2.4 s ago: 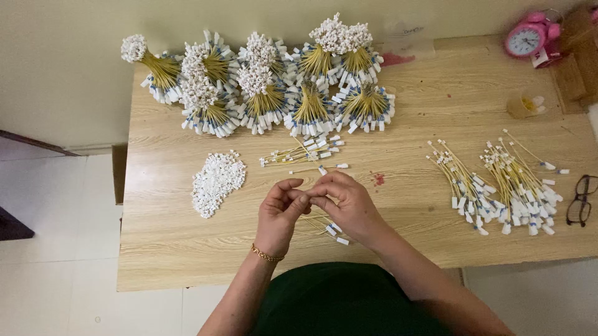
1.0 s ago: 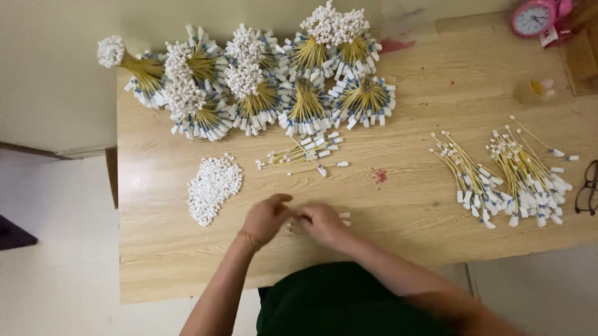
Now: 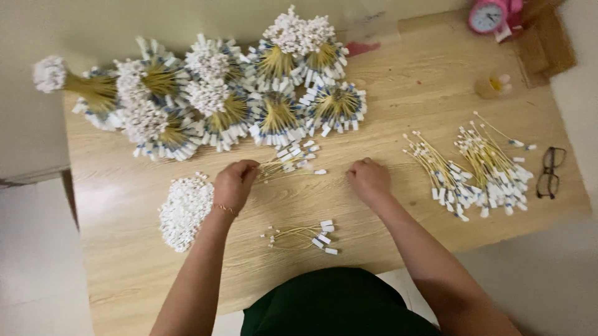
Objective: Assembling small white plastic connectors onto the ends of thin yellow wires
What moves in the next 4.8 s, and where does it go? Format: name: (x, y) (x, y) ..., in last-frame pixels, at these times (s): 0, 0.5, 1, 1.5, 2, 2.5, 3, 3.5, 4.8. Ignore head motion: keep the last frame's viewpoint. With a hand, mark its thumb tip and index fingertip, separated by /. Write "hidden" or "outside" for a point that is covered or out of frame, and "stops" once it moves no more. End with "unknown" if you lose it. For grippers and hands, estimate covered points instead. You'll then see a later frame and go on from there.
yellow wire with white connector: (278, 164) (276, 187) (278, 196) (280, 210) (285, 212) (293, 221) (303, 224) (298, 225) (300, 228)
left hand: (257, 171)/(258, 167) (269, 202)/(267, 194) (268, 207)/(267, 201) (269, 208)/(269, 208) (275, 213)/(269, 203) (281, 219)/(273, 205) (286, 224)/(278, 207) (281, 222)/(273, 204) (267, 184)/(265, 179)
right hand: (350, 171)/(354, 173) (313, 207)/(312, 198) (304, 217)/(304, 210) (304, 217)/(302, 213) (299, 225)/(297, 214) (294, 230)/(293, 228) (292, 234)/(294, 228) (293, 230)/(289, 225) (356, 187)/(357, 180)

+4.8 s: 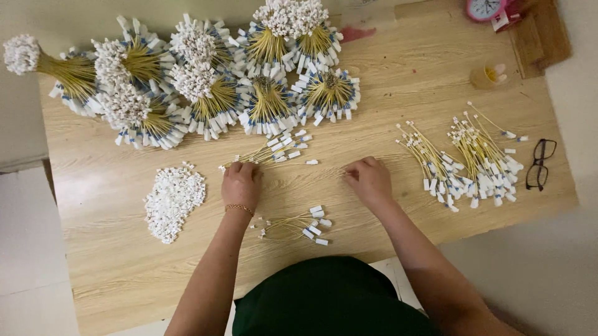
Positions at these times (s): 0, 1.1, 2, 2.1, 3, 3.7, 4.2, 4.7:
yellow wire with white connector: (287, 165) (271, 197) (282, 205) (282, 205) (282, 218) (284, 216) (291, 218) (291, 218)
yellow wire with white connector: hidden hidden hidden hidden (254, 163) (254, 163) (255, 166) (264, 183)
left hand: (258, 174)/(255, 169) (256, 201)/(258, 195) (275, 209)/(266, 196) (276, 211)/(266, 196) (268, 221)/(258, 202) (231, 182)/(225, 175) (228, 177)/(224, 177) (244, 203)/(244, 198)
right hand: (348, 178)/(349, 171) (287, 212)/(287, 207) (283, 221)/(287, 217) (282, 222)/(284, 218) (279, 226)/(274, 219) (277, 214)/(274, 210) (352, 192)/(356, 186) (353, 188)/(357, 185)

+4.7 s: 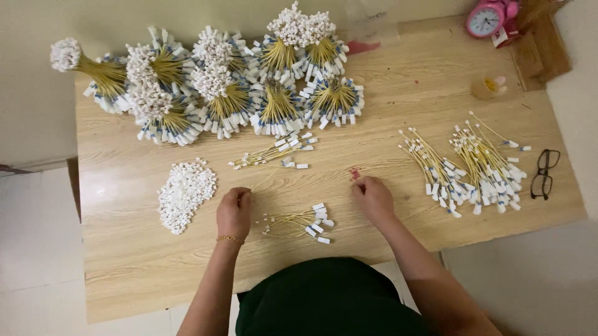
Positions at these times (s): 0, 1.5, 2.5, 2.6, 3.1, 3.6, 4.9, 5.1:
yellow wire with white connector: (268, 175) (278, 197) (282, 201) (283, 202) (283, 206) (282, 203) (290, 213) hidden
left hand: (249, 196)/(249, 192) (266, 199)/(267, 195) (271, 202)/(270, 193) (272, 202)/(271, 193) (273, 204)/(270, 194) (267, 203)/(263, 190) (245, 175)/(236, 168) (250, 173)/(249, 168)
right hand: (354, 187)/(358, 185) (286, 200)/(284, 197) (279, 203)/(280, 201) (277, 206)/(279, 204) (278, 209)/(278, 206) (278, 207)/(277, 201) (284, 173)/(288, 170) (289, 174)/(293, 173)

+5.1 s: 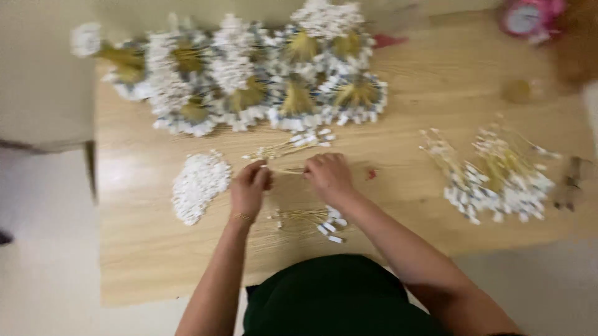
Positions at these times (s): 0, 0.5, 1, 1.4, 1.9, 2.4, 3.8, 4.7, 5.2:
yellow wire with white connector: (291, 172) (306, 192) (306, 194) (305, 195) (309, 192) (305, 203) (302, 196) stops
left hand: (266, 169)/(265, 163) (282, 201)/(283, 199) (282, 205)/(283, 202) (284, 201)/(284, 195) (287, 204)/(283, 192) (291, 206)/(288, 194) (281, 223)/(280, 208) (254, 178)/(253, 174) (252, 187)/(251, 182)
right hand: (305, 172)/(310, 171) (356, 191)/(355, 184) (366, 179)/(367, 177) (332, 195)/(331, 189) (299, 205)/(295, 199) (294, 212)/(295, 207) (287, 220)/(284, 218) (367, 184)/(367, 177) (353, 184)/(356, 184)

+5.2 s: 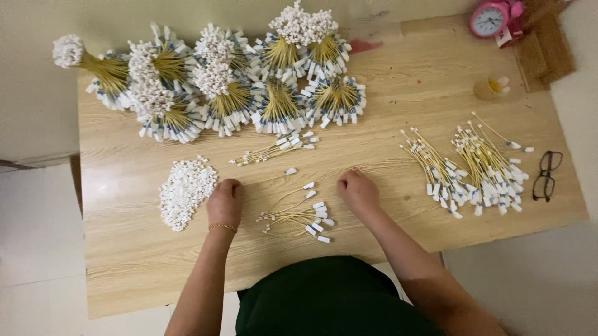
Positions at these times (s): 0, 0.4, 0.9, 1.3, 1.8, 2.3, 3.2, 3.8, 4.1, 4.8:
yellow wire with white connector: (267, 180) (269, 181) (276, 188) (280, 189) (299, 186) (297, 190) (301, 194) (295, 204) (295, 208) (287, 202)
left hand: (240, 190)/(239, 186) (250, 191)/(252, 188) (256, 195)/(255, 190) (263, 195)/(262, 190) (275, 197)/(272, 187) (277, 199)/(272, 188) (279, 203)/(275, 189) (281, 208)/(278, 194) (278, 212)/(275, 196) (275, 219)/(273, 208)
right hand: (339, 183)/(342, 184) (349, 183)/(352, 182) (348, 184)/(349, 179) (345, 180)/(349, 180) (291, 199)/(287, 196) (286, 200)/(285, 198) (283, 205)/(283, 203) (283, 211)/(285, 208) (283, 213)/(282, 212) (279, 220)/(274, 217)

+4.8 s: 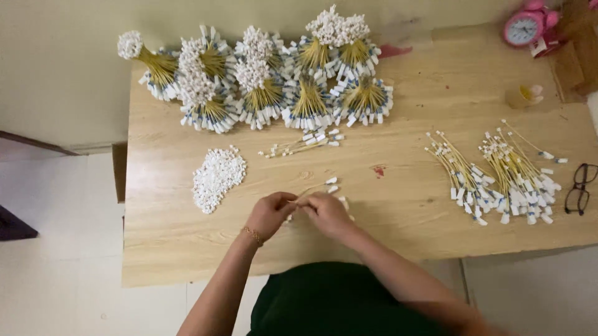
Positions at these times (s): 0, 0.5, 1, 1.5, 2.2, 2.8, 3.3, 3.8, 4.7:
yellow wire with white connector: (292, 151) (290, 147) (301, 155) (289, 174) (296, 176) (293, 179) (294, 182) (289, 182) (290, 190)
left hand: (297, 206)/(296, 197) (287, 159)/(284, 153) (285, 164)/(284, 162) (275, 177)/(275, 172) (282, 177)/(285, 173) (289, 186)/(292, 181) (290, 187)/(292, 182) (289, 188)/(290, 183) (292, 193)/(288, 180)
right hand: (302, 207)/(297, 204) (379, 198)/(384, 194) (373, 180)/(378, 177) (386, 174)/(387, 176) (329, 180)/(325, 174) (307, 184)/(302, 177) (308, 183)/(302, 181) (304, 186)/(300, 180) (288, 193)/(288, 190)

